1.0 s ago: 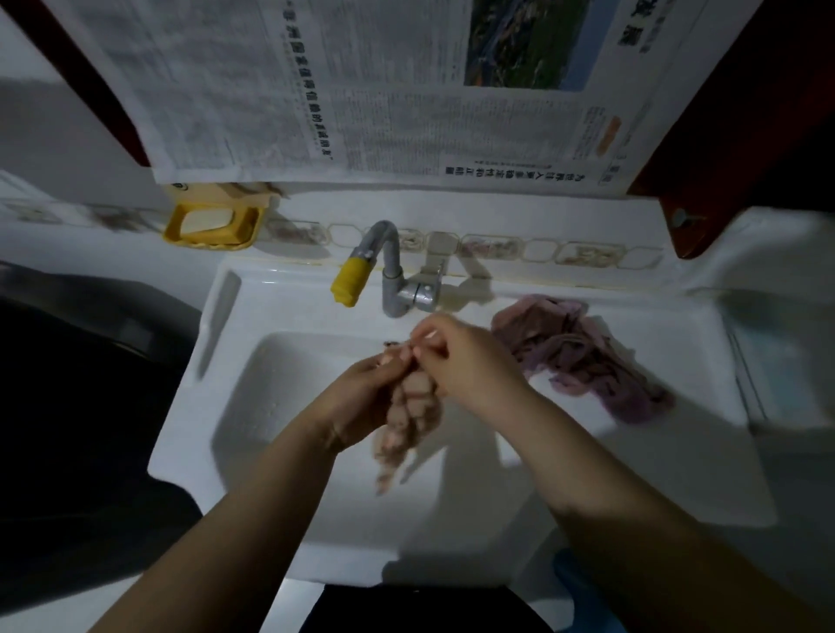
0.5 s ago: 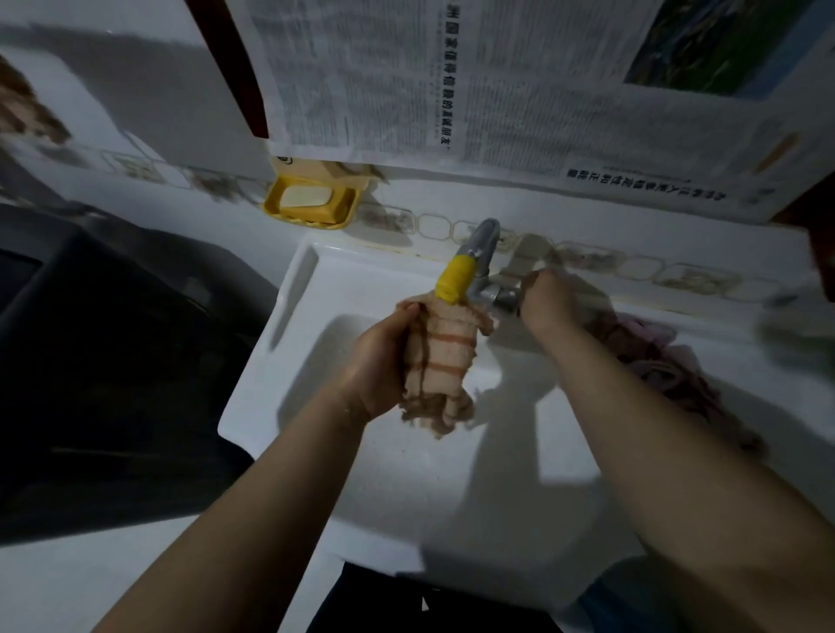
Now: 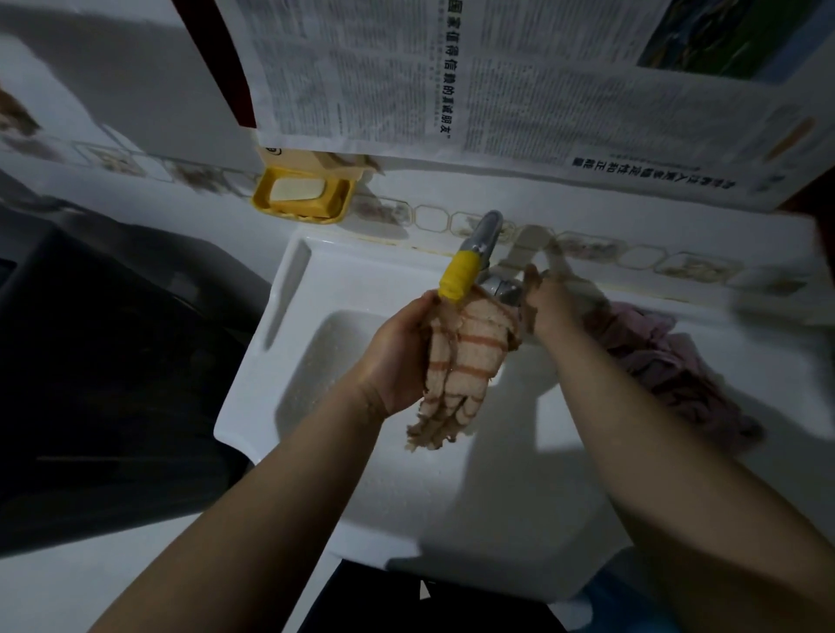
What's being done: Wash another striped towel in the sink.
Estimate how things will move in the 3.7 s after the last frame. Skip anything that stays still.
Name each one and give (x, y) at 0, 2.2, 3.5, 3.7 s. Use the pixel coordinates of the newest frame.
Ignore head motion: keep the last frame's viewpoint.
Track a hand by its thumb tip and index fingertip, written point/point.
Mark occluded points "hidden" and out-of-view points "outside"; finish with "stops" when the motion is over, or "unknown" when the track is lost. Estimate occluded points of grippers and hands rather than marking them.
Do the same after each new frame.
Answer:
beige towel with red stripes: (461, 363) (436, 401) (440, 397) (431, 395)
left hand: (435, 296)/(475, 312) (427, 306)/(442, 330) (448, 311)/(460, 329) (424, 306)/(451, 330)
right hand: (527, 265)/(522, 290) (431, 298)/(434, 330) unknown

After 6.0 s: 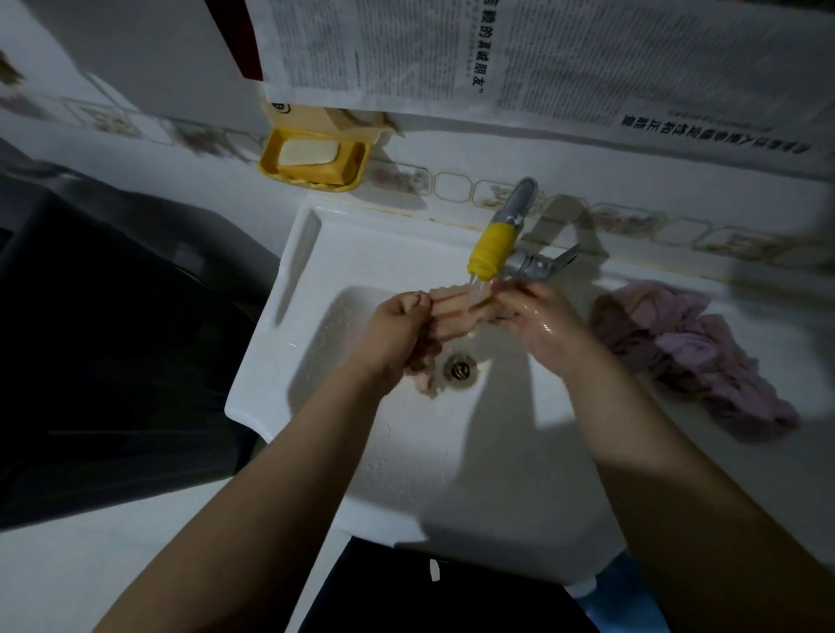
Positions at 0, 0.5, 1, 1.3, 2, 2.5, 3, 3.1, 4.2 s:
beige towel with red stripes: (450, 320) (463, 392) (470, 346) (451, 356) (460, 369) (453, 325) (460, 376) (460, 366) (466, 372)
left hand: (425, 295)/(441, 311) (460, 298)/(446, 298) (453, 290)/(486, 329) (426, 308)/(444, 319) (471, 283)/(477, 333) (438, 300)/(449, 308) (454, 288)/(478, 316) (452, 272)/(493, 310) (446, 286)/(465, 309)
right hand: (484, 286)/(483, 289) (451, 272)/(448, 307) (478, 267)/(480, 302) (496, 271)/(489, 278) (456, 268)/(463, 290) (466, 303)/(466, 306) (449, 272)/(466, 253) (469, 267)/(467, 267) (463, 277)/(457, 311)

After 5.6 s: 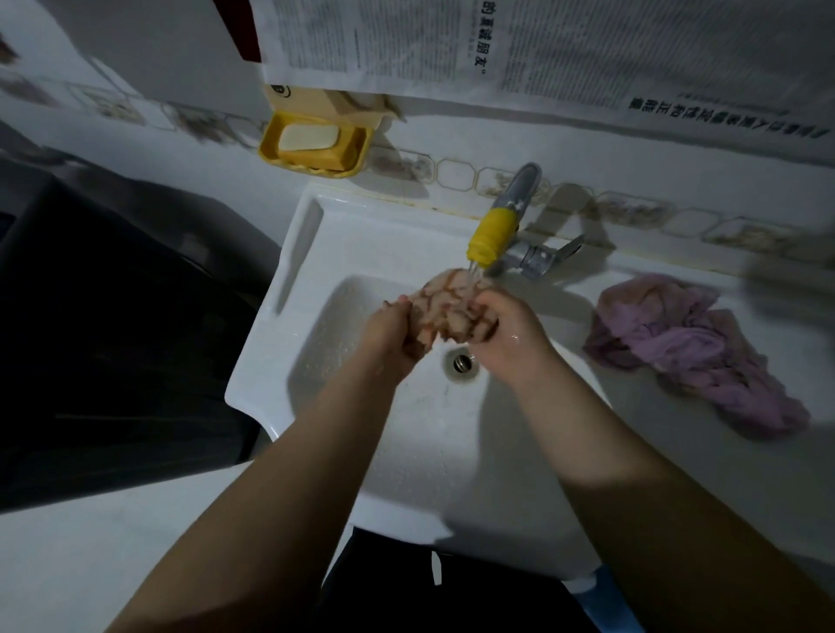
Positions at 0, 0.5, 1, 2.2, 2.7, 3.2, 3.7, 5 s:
beige towel with red stripes: (447, 307) (460, 353) (450, 308) (452, 352) (437, 298) (449, 301) (455, 321) (472, 342)
left hand: (407, 298)/(425, 300) (453, 295)/(464, 323) (435, 300)/(429, 312) (444, 271)/(451, 281) (426, 276)/(414, 236) (446, 303)/(459, 321) (445, 328)/(454, 308) (443, 275)/(469, 313)
right hand: (459, 295)/(445, 288) (468, 265)/(457, 286) (463, 287)/(468, 291) (449, 271)/(445, 302) (453, 343)/(455, 323) (444, 241)/(456, 247) (483, 267)/(471, 275) (454, 323)/(462, 326)

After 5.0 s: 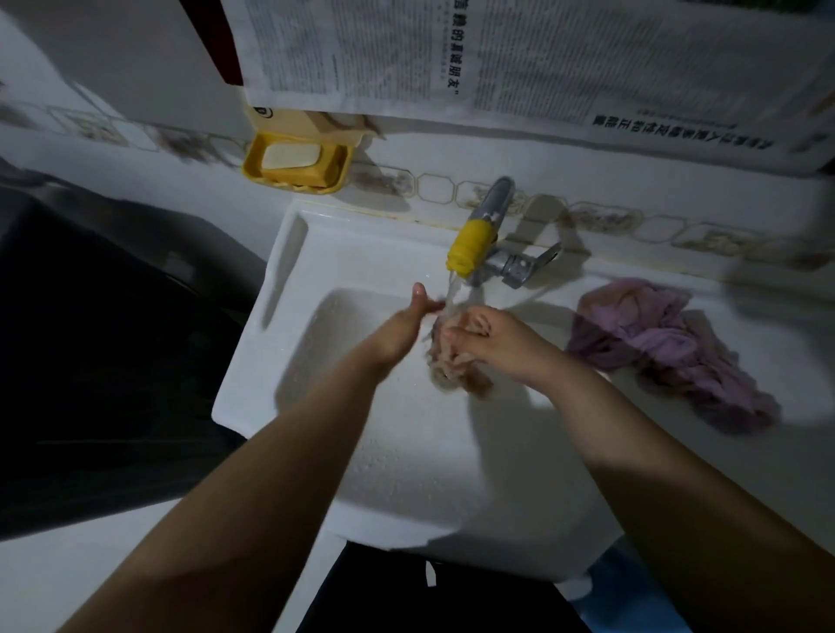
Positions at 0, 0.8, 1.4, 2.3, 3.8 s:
beige towel with red stripes: (455, 350) (438, 347) (459, 378) (471, 367) (419, 382)
left hand: (424, 285)/(452, 322) (436, 310)/(455, 322) (447, 308)/(467, 351) (466, 287)/(483, 315) (387, 288)/(420, 336)
right hand: (437, 332)/(444, 335) (442, 296)/(442, 297) (438, 268)/(434, 276) (484, 243)/(477, 262) (456, 403)/(449, 382)

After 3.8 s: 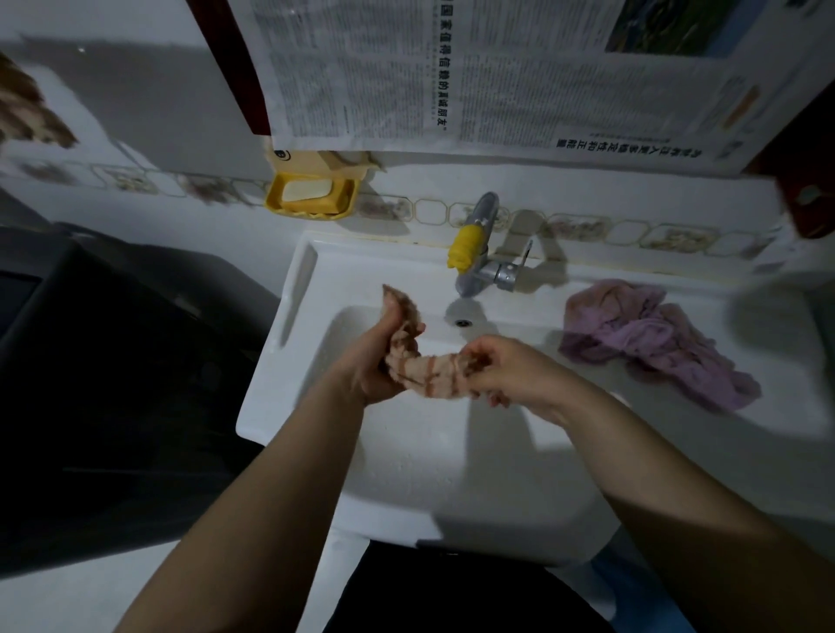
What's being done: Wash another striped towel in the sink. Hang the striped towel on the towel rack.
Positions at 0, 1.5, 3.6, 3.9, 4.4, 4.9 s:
beige towel with red stripes: (431, 369) (482, 366) (545, 333) (498, 359) (321, 325) (62, 261)
left hand: (398, 290)/(428, 331) (464, 337)/(459, 331) (565, 300)/(580, 280) (508, 324)/(518, 292) (290, 308)/(302, 312) outside
right hand: (465, 386)/(457, 367) (472, 385)/(468, 364) (522, 364)/(552, 349) (468, 355)/(496, 370) (335, 288)/(334, 312) (27, 157)/(54, 201)

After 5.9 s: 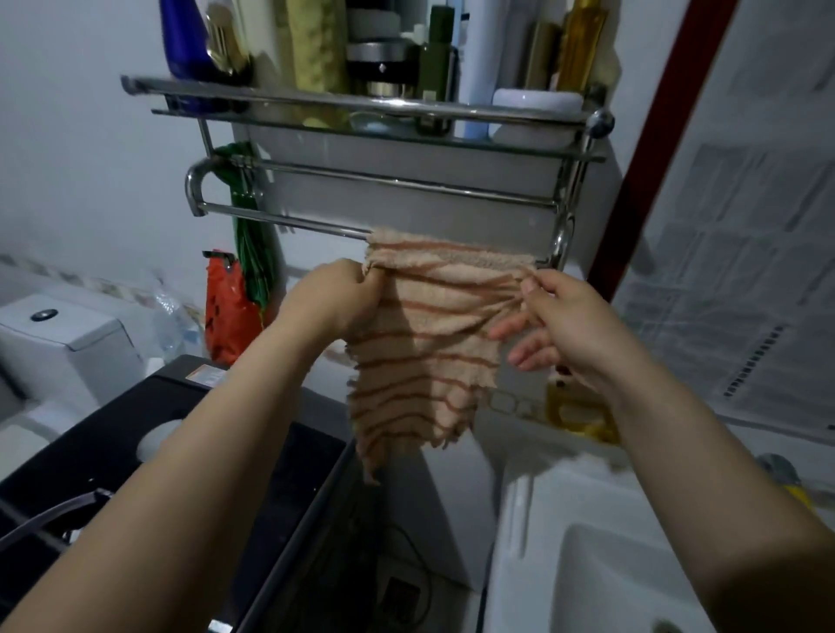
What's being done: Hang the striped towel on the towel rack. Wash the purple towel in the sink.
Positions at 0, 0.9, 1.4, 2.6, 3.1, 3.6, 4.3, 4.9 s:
beige towel with red stripes: (424, 352) (457, 246) (459, 233) (460, 218) (464, 209) (475, 211) (518, 236) hidden
left hand: (386, 257)/(369, 293) (434, 186)/(428, 204) (426, 182)/(427, 189) (420, 187)/(426, 189) (460, 217)/(446, 228) (459, 207)/(448, 190) (627, 389)/(625, 375) outside
right hand: (523, 276)/(506, 279) (475, 189)/(479, 203) (457, 223)/(443, 214) (475, 218)/(491, 226) (470, 217)/(482, 202) (474, 220)/(500, 198) (641, 400)/(628, 380) outside

